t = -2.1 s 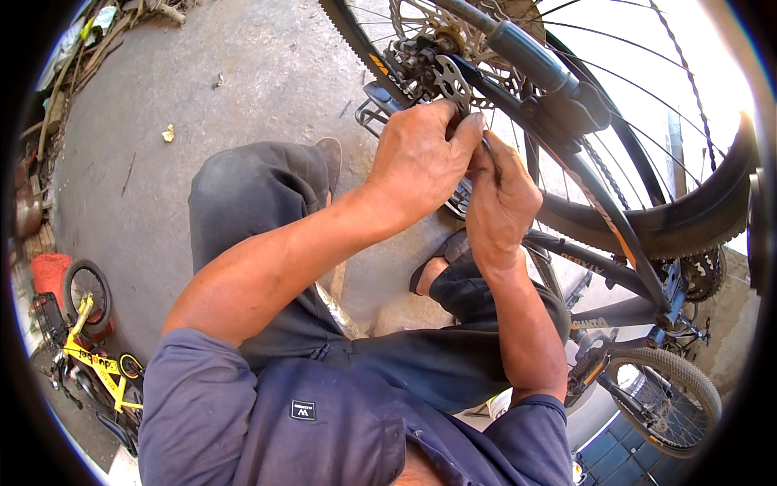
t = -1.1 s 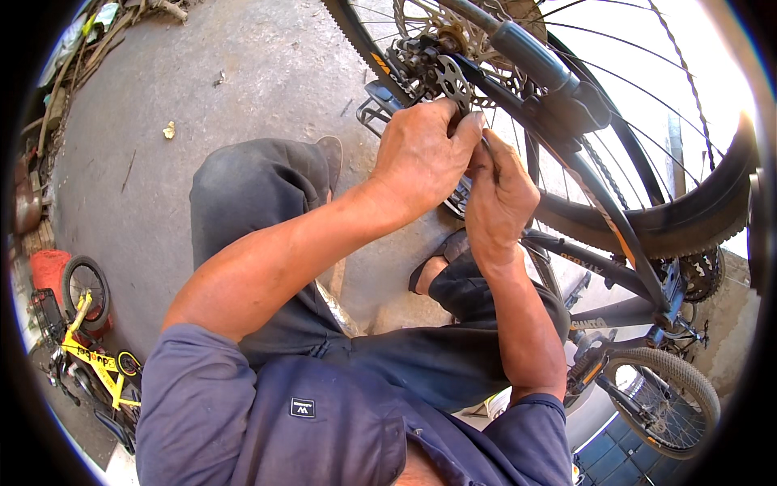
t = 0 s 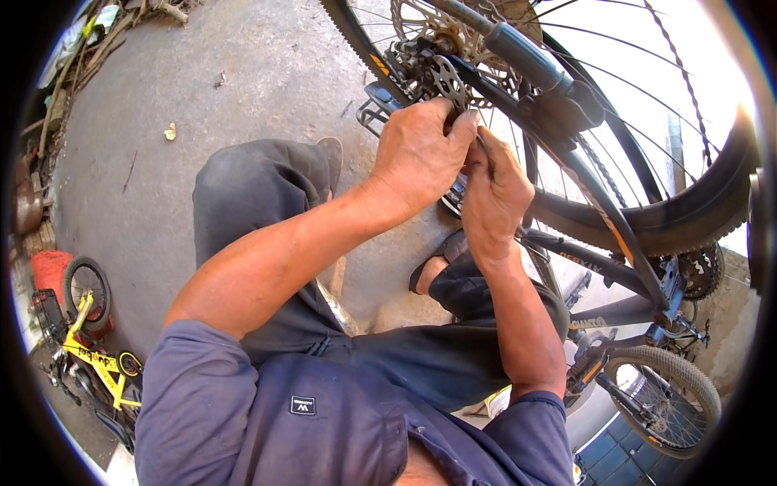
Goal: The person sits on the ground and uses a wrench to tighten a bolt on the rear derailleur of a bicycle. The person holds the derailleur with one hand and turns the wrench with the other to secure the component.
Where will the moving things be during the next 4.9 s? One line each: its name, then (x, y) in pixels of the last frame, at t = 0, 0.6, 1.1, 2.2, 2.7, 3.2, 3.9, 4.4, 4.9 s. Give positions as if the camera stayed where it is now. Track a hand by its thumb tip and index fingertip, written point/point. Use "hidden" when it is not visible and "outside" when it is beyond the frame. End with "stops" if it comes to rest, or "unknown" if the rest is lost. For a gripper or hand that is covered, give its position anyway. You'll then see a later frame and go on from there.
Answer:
flat metal multi-hole wrench: (461, 107) (463, 105) (458, 108) (448, 97) (458, 106) (453, 112) (463, 123) (449, 136) (440, 135)
left hand: (476, 115)/(460, 134) (478, 113)/(463, 136) (476, 116)/(463, 138) (467, 109)/(452, 134) (475, 118)/(457, 136) (471, 118)/(456, 140) (459, 117)/(448, 147) (358, 283)/(361, 271) (461, 281)/(478, 268)
right hand: (470, 152)/(475, 129) (472, 149)/(479, 128) (473, 152)/(480, 128) (467, 148)/(474, 121) (468, 156)/(478, 131) (463, 155)/(469, 136) (463, 158)/(471, 143) (463, 173)/(469, 157) (451, 171)/(460, 152)

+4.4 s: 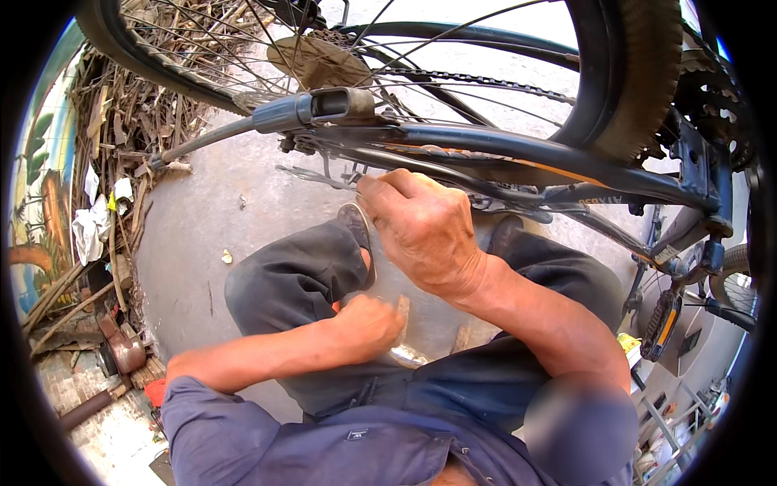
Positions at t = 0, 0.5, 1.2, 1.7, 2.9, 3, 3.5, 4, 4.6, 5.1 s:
flat metal multi-hole wrench: (344, 186) (338, 189) (348, 160) (356, 151) (366, 140) (363, 143) (361, 146) (360, 146) (367, 144) (365, 141)
left hand: (393, 323)/(392, 311) (479, 286)/(498, 264) (467, 266)/(469, 260) (461, 274)/(461, 269) (454, 277)/(453, 273) (454, 277)/(453, 273) (460, 283)/(456, 277) (463, 288)/(456, 279) (460, 286)/(454, 278) (459, 283)/(455, 277)
right hand: (382, 203)/(370, 190) (370, 208)/(360, 192) (386, 183)/(381, 165) (382, 175)/(384, 158) (388, 166)/(390, 144) (387, 167)/(388, 146) (383, 169)/(381, 149) (380, 168)/(381, 152) (384, 166)/(384, 148) (385, 162)/(384, 144)

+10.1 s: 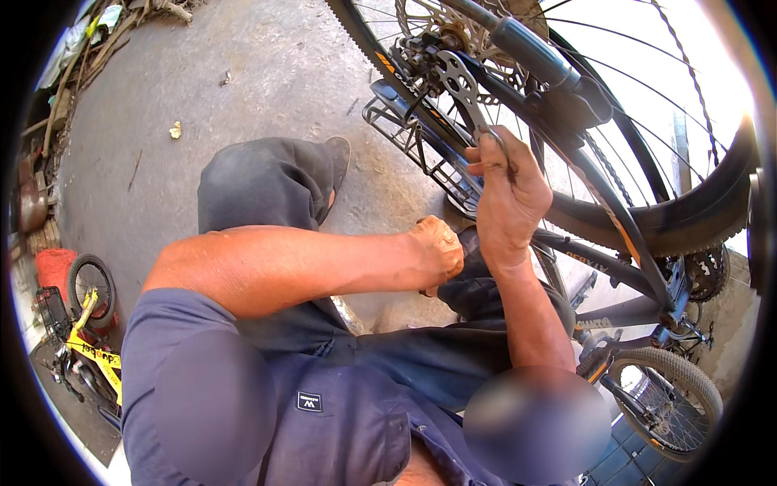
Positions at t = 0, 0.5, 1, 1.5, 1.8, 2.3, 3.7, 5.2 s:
flat metal multi-hole wrench: (472, 107) (465, 104) (487, 99) (465, 104) (462, 101) (477, 105) (470, 103) (463, 100)

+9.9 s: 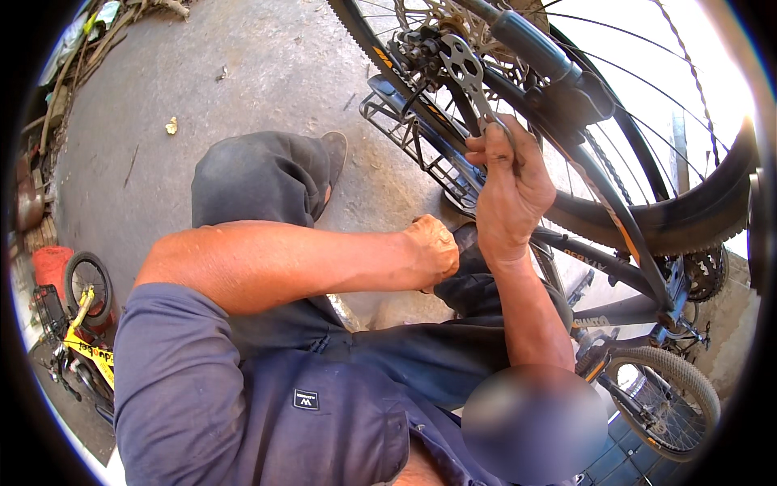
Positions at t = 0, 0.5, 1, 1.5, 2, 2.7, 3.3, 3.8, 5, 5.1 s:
right hand: (489, 137)/(494, 114) (478, 133)/(482, 112) (489, 135)/(496, 113) (479, 132)/(483, 112) (490, 135)/(495, 113) (482, 131)/(487, 110) (486, 136)/(491, 115) (490, 134)/(495, 115) (482, 140)/(483, 125) (487, 143)/(485, 129)

